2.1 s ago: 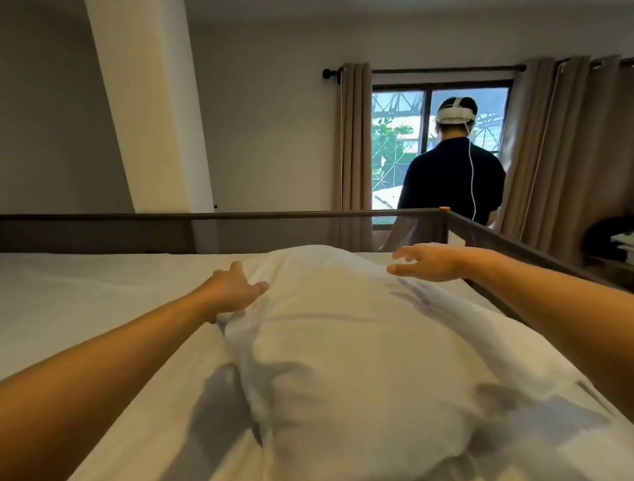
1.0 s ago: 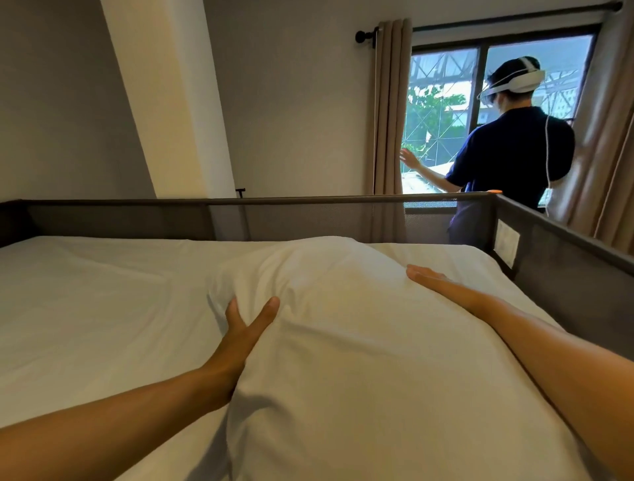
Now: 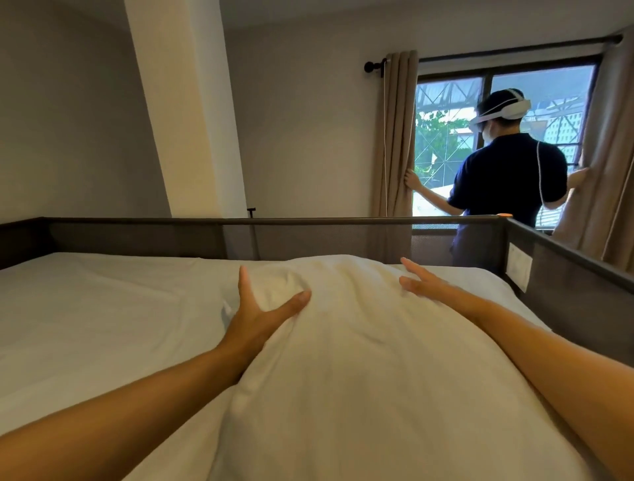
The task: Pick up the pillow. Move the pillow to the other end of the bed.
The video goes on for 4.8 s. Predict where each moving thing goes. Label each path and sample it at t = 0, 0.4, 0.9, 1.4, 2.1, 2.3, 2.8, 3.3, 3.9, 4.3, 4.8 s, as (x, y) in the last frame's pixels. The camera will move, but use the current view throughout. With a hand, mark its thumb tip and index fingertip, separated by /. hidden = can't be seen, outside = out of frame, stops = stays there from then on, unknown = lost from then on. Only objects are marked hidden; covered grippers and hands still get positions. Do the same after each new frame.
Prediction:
white pillow: (381, 362) (345, 345) (259, 335) outside hidden hidden hidden hidden hidden hidden hidden
left hand: (306, 291)/(248, 261) (272, 258)/(266, 231) (203, 235)/(190, 162) outside unknown
right hand: (396, 275)/(397, 257) (367, 259)/(363, 234) (323, 222)/(330, 155) (58, 127)/(125, 45) unknown

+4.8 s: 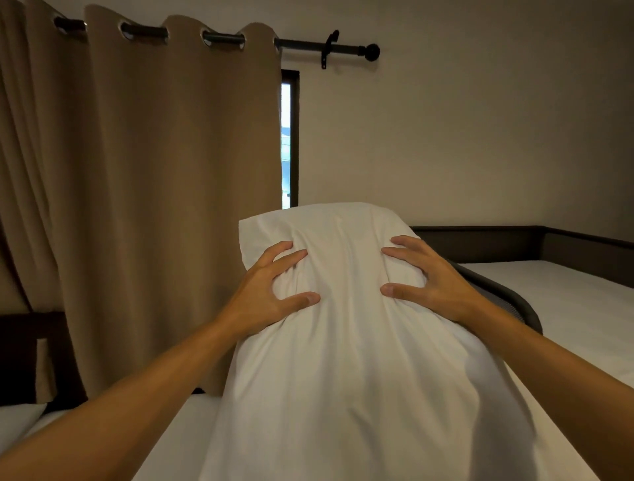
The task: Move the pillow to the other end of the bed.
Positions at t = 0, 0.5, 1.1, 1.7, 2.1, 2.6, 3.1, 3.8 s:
white pillow: (362, 352) (332, 311) (352, 305) (376, 278) (382, 254) (388, 236) (416, 226) (459, 216)
left hand: (316, 294)/(304, 249) (292, 259)/(291, 226) (317, 258)/(316, 229) (346, 235)/(343, 209) (352, 220)/(352, 199) (363, 202)/(366, 185) (393, 189)/(397, 172) (441, 176)/(448, 162)
right hand: (384, 291)/(381, 250) (349, 261)/(354, 232) (367, 258)/(373, 234) (390, 236)/(394, 215) (391, 218)/(397, 200) (395, 199)/(404, 184) (428, 188)/(437, 174) (473, 172)/(482, 163)

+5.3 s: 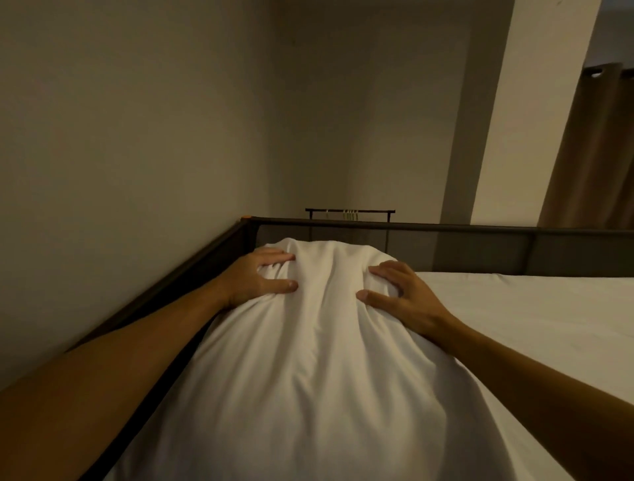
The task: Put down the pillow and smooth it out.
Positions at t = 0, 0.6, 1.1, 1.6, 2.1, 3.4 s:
white pillow: (317, 357) (303, 358) (298, 366) (304, 366) stops
left hand: (299, 289)/(297, 256) (279, 287)/(281, 258) (268, 312)/(264, 284) (251, 276)/(237, 272) (297, 283)/(293, 270) (278, 364)/(276, 318)
right hand: (361, 291)/(369, 267) (345, 292)/(355, 268) (333, 312)/(344, 290) (365, 287)/(373, 284) (320, 283)/(325, 276) (343, 372)/(343, 328)

